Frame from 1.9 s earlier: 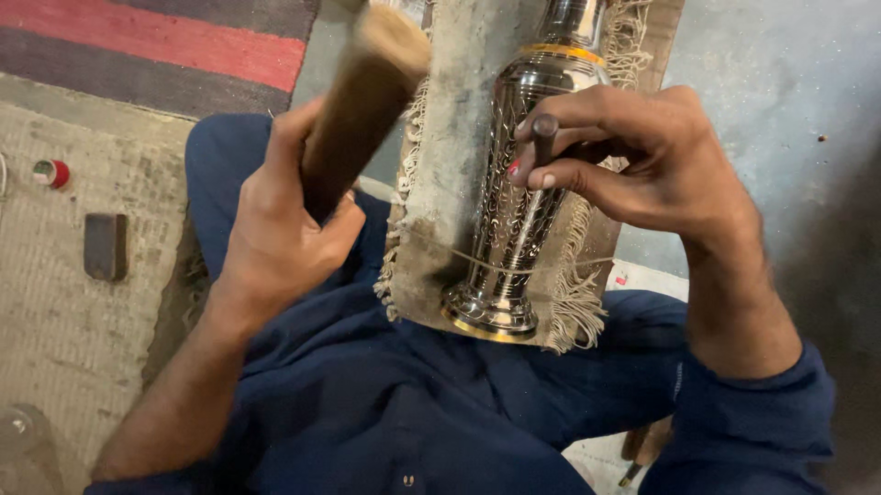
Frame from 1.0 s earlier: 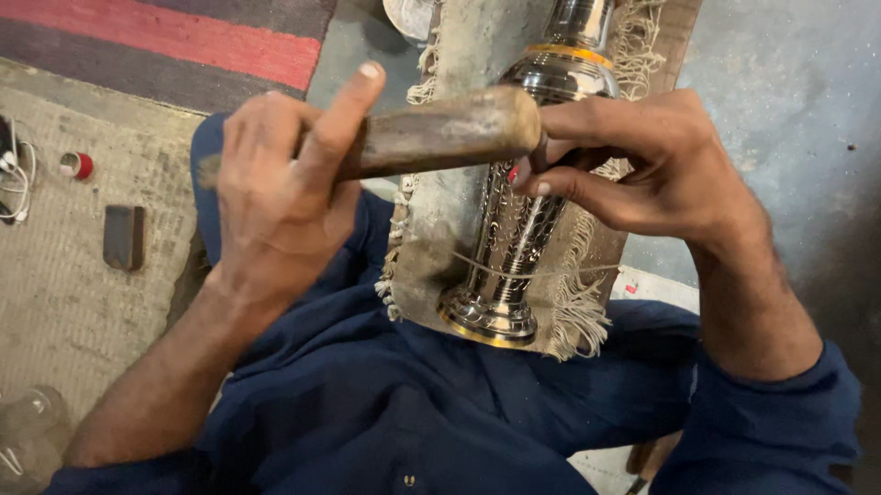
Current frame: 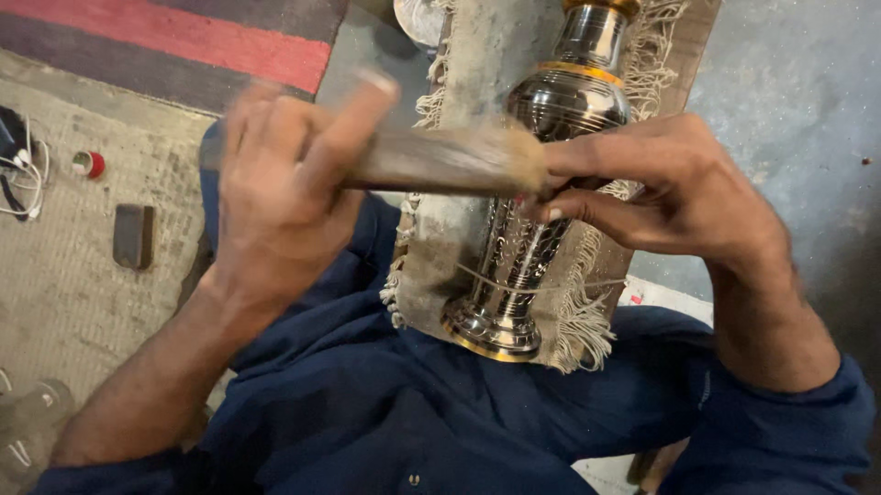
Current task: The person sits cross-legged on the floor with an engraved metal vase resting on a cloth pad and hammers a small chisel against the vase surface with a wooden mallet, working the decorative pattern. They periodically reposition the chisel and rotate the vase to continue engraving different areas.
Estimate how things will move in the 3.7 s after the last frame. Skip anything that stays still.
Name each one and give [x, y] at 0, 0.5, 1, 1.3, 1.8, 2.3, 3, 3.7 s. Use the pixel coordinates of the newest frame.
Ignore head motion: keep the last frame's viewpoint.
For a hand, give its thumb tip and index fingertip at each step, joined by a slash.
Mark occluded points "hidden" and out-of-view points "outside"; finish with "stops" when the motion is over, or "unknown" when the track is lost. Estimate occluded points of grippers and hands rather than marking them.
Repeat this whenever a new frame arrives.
wooden mallet stick: [379, 159] [378, 159] [346, 128] [363, 169] [350, 162] [375, 206] [348, 218] [375, 218]
small metal chisel: [540, 190] [546, 183] [532, 168] [528, 188] [573, 168] [727, 153] [687, 350] [653, 215]
engraved metal vase: [540, 193] [540, 193] [540, 193] [540, 193] [540, 193] [540, 193] [569, 164] [559, 171]
left hand: [347, 143]/[374, 81] [350, 149]/[380, 75] [359, 195]/[306, 101] [343, 181]/[336, 108] [333, 186]/[325, 113] [392, 226]/[399, 155] [540, 370]/[550, 390] [364, 251]/[386, 207]
right hand: [557, 209]/[535, 164] [558, 210]/[534, 166] [545, 193]/[530, 144] [545, 207]/[511, 164] [583, 192]/[572, 172] [680, 125]/[712, 131] [685, 346]/[687, 334] [625, 206]/[682, 193]

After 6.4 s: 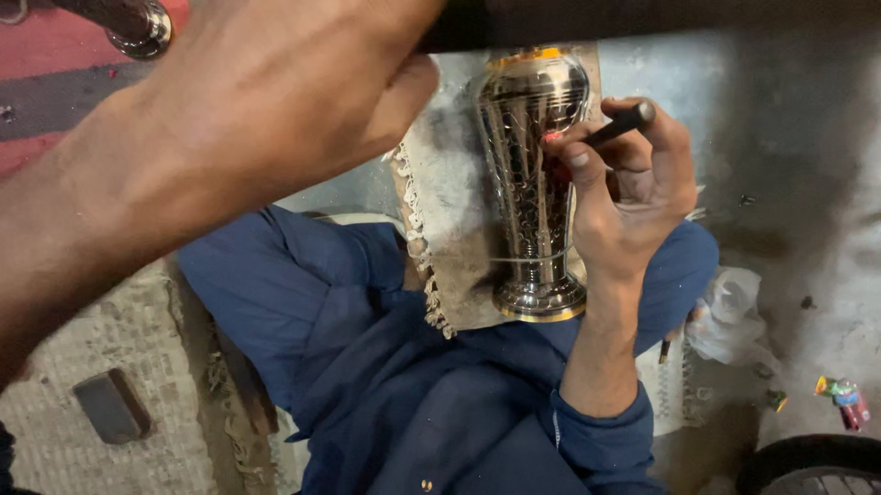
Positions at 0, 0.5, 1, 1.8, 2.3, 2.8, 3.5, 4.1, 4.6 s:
wooden mallet stick: [523, 22] [487, 34] [450, 46] [466, 12] [475, 11] [484, 10] [491, 15] [478, 2] hidden
small metal chisel: [606, 133] [603, 134] [615, 129] [603, 121] [608, 110] [600, 116] [598, 117] [590, 118] [616, 115]
right hand: [575, 141]/[618, 110] [576, 140]/[620, 109] [591, 135]/[635, 103] [574, 126]/[623, 92] [580, 114]/[622, 85] [573, 120]/[629, 84] [571, 127]/[621, 86] [565, 126]/[607, 85] [601, 123]/[634, 96]

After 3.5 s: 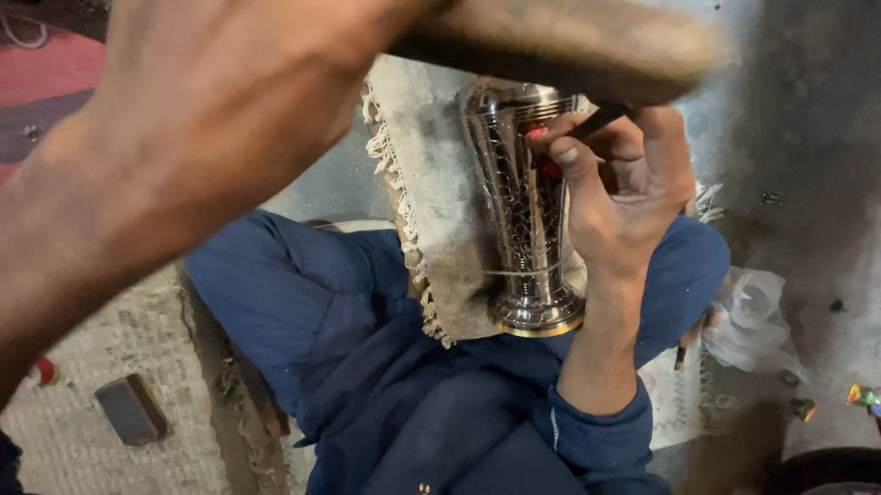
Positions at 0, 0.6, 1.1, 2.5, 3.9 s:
wooden mallet stick: [461, 33] [441, 21] hidden outside outside
small metal chisel: [589, 125] [581, 126] [609, 121] [582, 105] [574, 110]
left hand: [342, 46]/[371, 25] [334, 41]/[389, 3] unknown
right hand: [561, 136]/[611, 92] [555, 135]/[597, 92] [593, 130]/[629, 101] [558, 116]/[600, 75] [551, 127]/[585, 83]

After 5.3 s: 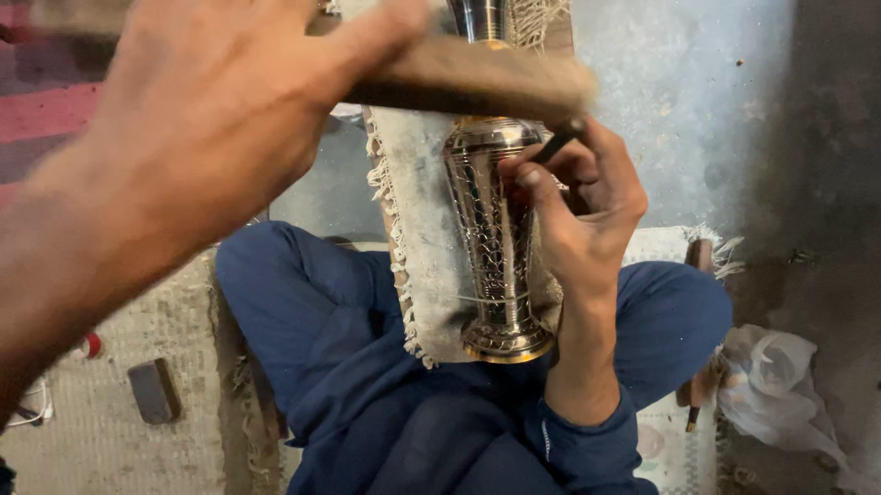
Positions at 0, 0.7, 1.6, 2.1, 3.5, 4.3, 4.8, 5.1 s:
wooden mallet stick: hidden [357, 139] [386, 113] [408, 93] [404, 82] [331, 110] [294, 181] [360, 209]
small metal chisel: [548, 148] [544, 171] [544, 174] [547, 175] [546, 166] [581, 167] [569, 182] [600, 195]
right hand: [532, 162]/[562, 125] [530, 181]/[558, 141] [526, 181]/[556, 146] [522, 188]/[554, 153] [525, 184]/[554, 139] [566, 179]/[586, 142] [552, 194]/[579, 149] [584, 201]/[608, 173]

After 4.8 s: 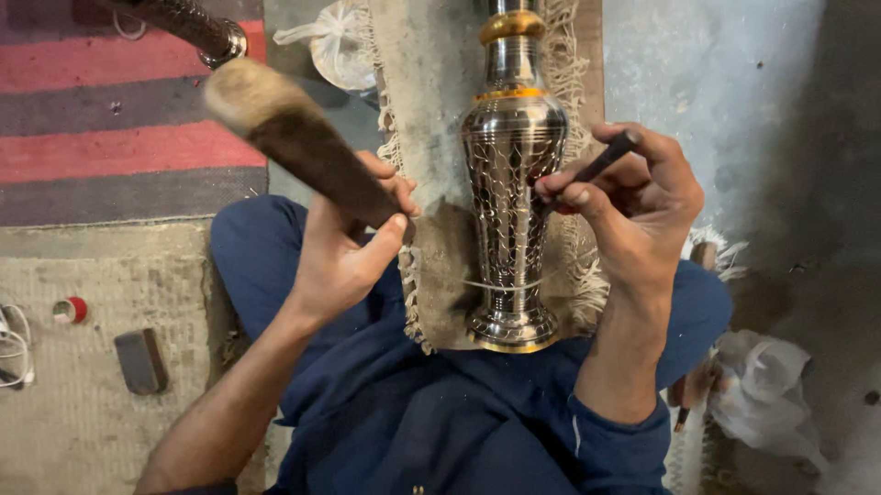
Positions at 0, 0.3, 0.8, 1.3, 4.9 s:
wooden mallet stick: [306, 148] [370, 185] [367, 269] [352, 142] [483, 70]
small metal chisel: [592, 169] [621, 186] [612, 205] [582, 198] [592, 195]
left hand: [397, 224]/[378, 169] [372, 252]/[360, 216] [351, 302]/[360, 259] [394, 229]/[386, 165] [371, 61]/[445, 45]
right hand: [574, 181]/[605, 135] [604, 191]/[631, 164] [581, 214]/[634, 166] [557, 196]/[606, 180] [567, 194]/[614, 175]

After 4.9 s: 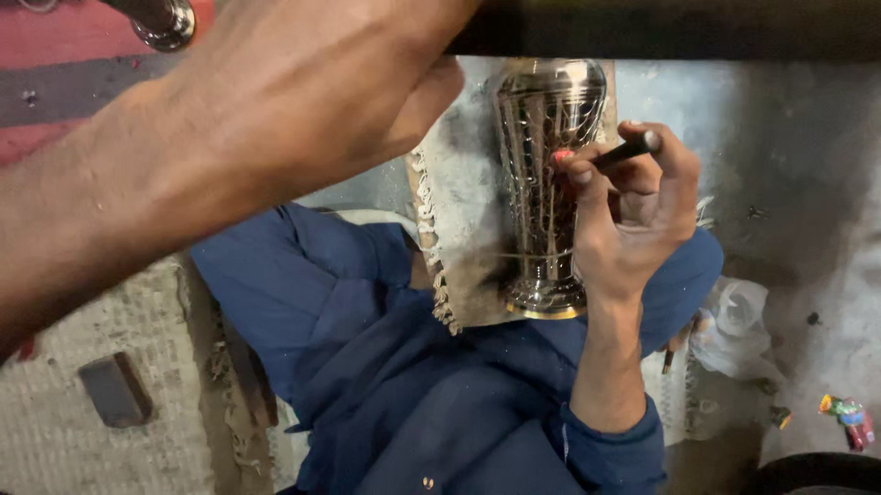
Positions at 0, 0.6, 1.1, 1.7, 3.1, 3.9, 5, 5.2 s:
wooden mallet stick: [537, 28] [427, 97] [459, 88] [416, 102] [449, 92] [405, 97] [413, 100] [377, 128]
small metal chisel: [613, 155] [611, 160] [592, 161] [599, 155] [600, 154] [597, 155] [565, 160] [589, 161]
left hand: [411, 22]/[497, 1] [448, 194]/[430, 112] [393, 150]/[410, 43] [363, 147]/[384, 56] [389, 102]/[420, 51] [372, 96]/[413, 55] [353, 138]/[395, 89] [342, 156]/[378, 76]
right hand: [586, 157]/[635, 134] [583, 164]/[630, 132] [569, 164]/[612, 140] [577, 153]/[622, 130] [575, 157]/[618, 133] [577, 161]/[619, 132] [556, 177]/[565, 148] [566, 163]/[594, 135]

